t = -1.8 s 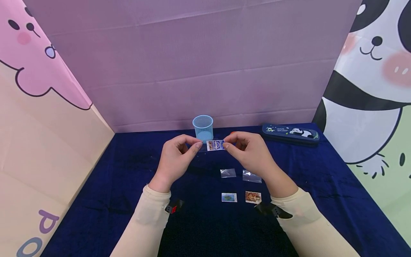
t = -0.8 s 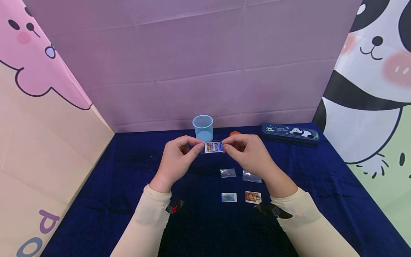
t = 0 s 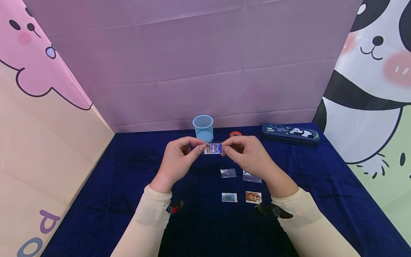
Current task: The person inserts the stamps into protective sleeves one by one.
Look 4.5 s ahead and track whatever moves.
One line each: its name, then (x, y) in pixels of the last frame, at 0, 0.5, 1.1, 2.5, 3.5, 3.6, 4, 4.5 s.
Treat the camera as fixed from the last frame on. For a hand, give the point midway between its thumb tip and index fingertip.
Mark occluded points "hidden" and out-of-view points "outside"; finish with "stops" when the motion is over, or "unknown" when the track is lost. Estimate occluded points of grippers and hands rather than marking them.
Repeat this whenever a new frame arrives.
purple and white stamp: (213, 149) (213, 149) (213, 150) (212, 151) (207, 148) (207, 148) (206, 149) (205, 154)
clear plastic sleeve: (212, 149) (212, 149) (212, 150) (212, 151) (207, 148) (207, 148) (206, 149) (205, 154)
right hand: (230, 149) (230, 150) (230, 151) (229, 151) (234, 154) (236, 156) (242, 163) (240, 174)

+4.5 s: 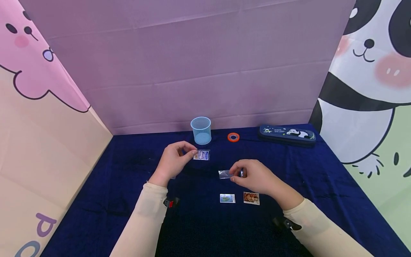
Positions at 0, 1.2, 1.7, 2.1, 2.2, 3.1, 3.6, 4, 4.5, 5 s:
purple and white stamp: (202, 155) (201, 172) (199, 175) stops
clear plastic sleeve: (202, 155) (201, 172) (199, 175) stops
blue and green stamp: (227, 198) (227, 198) (227, 198) (228, 198) (228, 198) (232, 195) (235, 182) (240, 170) (249, 159) (250, 157)
left hand: (204, 150) (204, 166) (203, 170) (202, 171) (202, 171) (204, 171) (213, 170) (224, 169) (231, 171) (231, 173)
right hand: (237, 175) (236, 192) (237, 195) (238, 195) (238, 195) (242, 189) (245, 177) (252, 167) (260, 158) (262, 156)

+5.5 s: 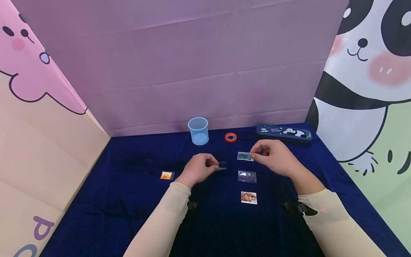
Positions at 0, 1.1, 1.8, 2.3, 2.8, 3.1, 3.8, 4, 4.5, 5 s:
blue and green stamp: (245, 156) (235, 150) (224, 143) (223, 145) (221, 146) (221, 147) (221, 149) stops
clear plastic sleeve: (220, 166) (205, 148) (204, 146) (206, 148) (205, 148) (206, 148) (207, 149) (208, 149) stops
left hand: (225, 165) (208, 146) (207, 147) (209, 148) stops
right hand: (257, 154) (247, 147) (237, 139) (237, 142) (235, 143) (234, 144) (233, 146) stops

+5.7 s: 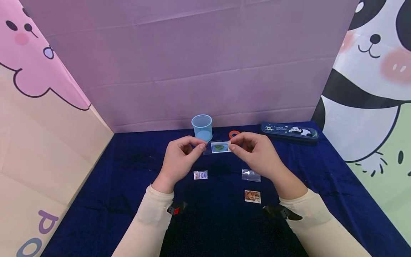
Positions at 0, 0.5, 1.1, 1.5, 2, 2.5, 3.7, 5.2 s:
right hand: (237, 145) (237, 147) (237, 147) (237, 146) (236, 147) (235, 149) (235, 152) (254, 157)

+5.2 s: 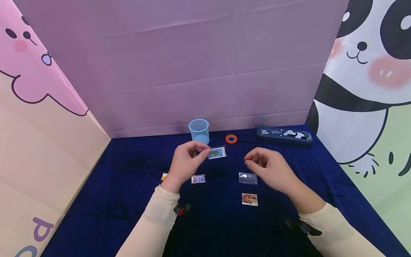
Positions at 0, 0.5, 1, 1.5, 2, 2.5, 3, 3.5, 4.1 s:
blue and green stamp: (217, 153) (220, 155) (220, 159) (221, 164) (223, 172) (223, 176) stops
clear plastic sleeve: (217, 153) (220, 155) (220, 159) (221, 164) (223, 172) (223, 176) stops
reddish brown stamp: (250, 199) (250, 199) (250, 199) (250, 199) (250, 199) (250, 199) (250, 199) (251, 201) (255, 192)
left hand: (217, 150) (222, 152) (222, 155) (223, 160) (225, 166) (226, 171) (225, 174) (225, 172) (229, 172)
right hand: (252, 160) (259, 176) (259, 182) (260, 186) (260, 191) (258, 197) (259, 196) (261, 194) (264, 186)

